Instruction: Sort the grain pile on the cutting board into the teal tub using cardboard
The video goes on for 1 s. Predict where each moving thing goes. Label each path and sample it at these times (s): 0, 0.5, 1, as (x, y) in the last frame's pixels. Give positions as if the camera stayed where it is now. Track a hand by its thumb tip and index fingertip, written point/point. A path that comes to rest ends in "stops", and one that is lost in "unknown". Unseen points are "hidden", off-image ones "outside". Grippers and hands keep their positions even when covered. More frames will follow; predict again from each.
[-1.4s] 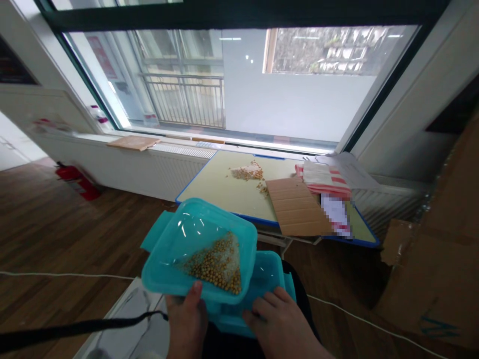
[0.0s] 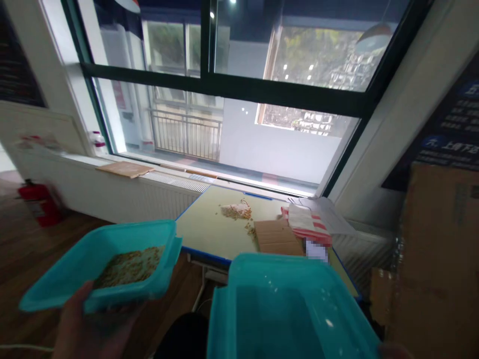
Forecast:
teal tub with grains: hidden (191, 198) (272, 200)
empty teal tub: hidden (281, 237) (295, 242)

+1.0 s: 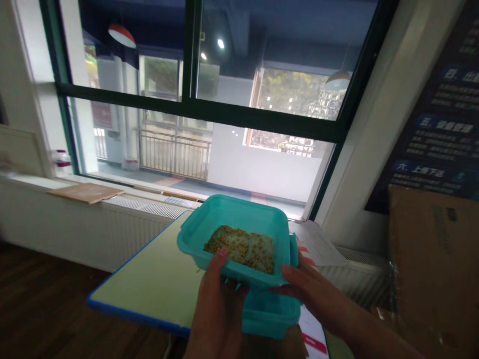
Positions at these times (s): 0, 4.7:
teal tub with grains: (239, 241) (275, 230)
brown cardboard sheet: (275, 345) (260, 305)
right hand: (285, 255)/(274, 237) (266, 315)/(276, 296)

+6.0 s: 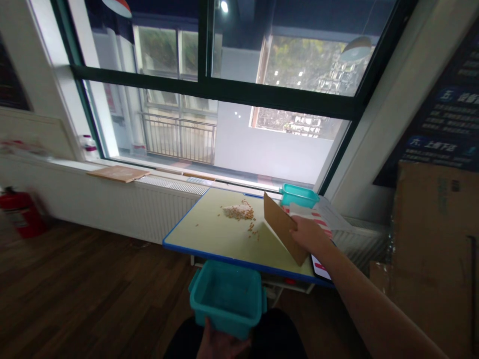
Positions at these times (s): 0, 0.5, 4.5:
empty teal tub: (228, 296) (232, 294) (222, 288)
brown cardboard sheet: (285, 228) (259, 219) (196, 236)
left hand: (212, 318)/(228, 308) (216, 315)/(232, 306) (207, 289)/(196, 297)
right hand: (293, 229)/(288, 221) (278, 226)/(271, 219) (223, 216)/(208, 221)

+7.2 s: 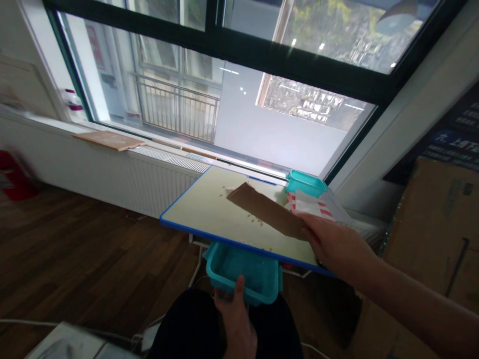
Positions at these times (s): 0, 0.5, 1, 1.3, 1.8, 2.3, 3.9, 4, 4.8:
empty teal tub: (243, 271) (246, 273) (246, 273) (249, 277) (227, 266) hidden (214, 262) (211, 261) (197, 255)
brown cardboard sheet: (269, 211) (286, 226) (288, 232) (298, 229) (294, 232) (282, 238) (251, 246) (238, 217) (199, 202)
left hand: (240, 275)/(223, 276) (240, 275)/(226, 274) (238, 274)/(227, 272) (240, 276)/(228, 275) (219, 273)/(206, 273) unknown
right hand: (306, 230)/(294, 218) (307, 233)/(304, 232) (317, 249)/(313, 239) (323, 253)/(323, 248) (314, 259)/(313, 255) (298, 275)/(298, 262) (268, 278)/(265, 260) (262, 254)/(259, 240) (233, 210)/(220, 202)

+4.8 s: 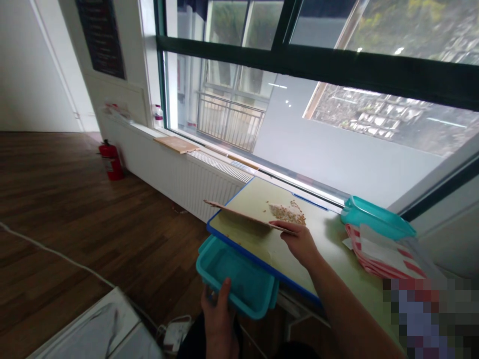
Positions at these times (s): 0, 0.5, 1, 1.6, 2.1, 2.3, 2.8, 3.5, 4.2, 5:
empty teal tub: (237, 276) (227, 280) (243, 294) (273, 310) (263, 297) (258, 292) (253, 289) (251, 290) (249, 288) (228, 274)
brown cardboard sheet: (247, 217) (254, 242) (271, 258) (343, 237) (309, 210) (298, 201) (291, 201) (286, 199) (283, 198) (271, 207)
left hand: (226, 277)/(211, 276) (218, 279)/(203, 276) (235, 292)/(218, 287) (261, 307)/(238, 304) (248, 292)/(236, 287) (242, 285)/(231, 283) (237, 286)/(228, 283) (235, 286)/(225, 286) (232, 283)/(223, 284) (219, 275)/(204, 274)
right hand: (283, 235)/(270, 223) (289, 241)/(284, 239) (313, 252)/(310, 250) (377, 274)/(372, 260) unknown

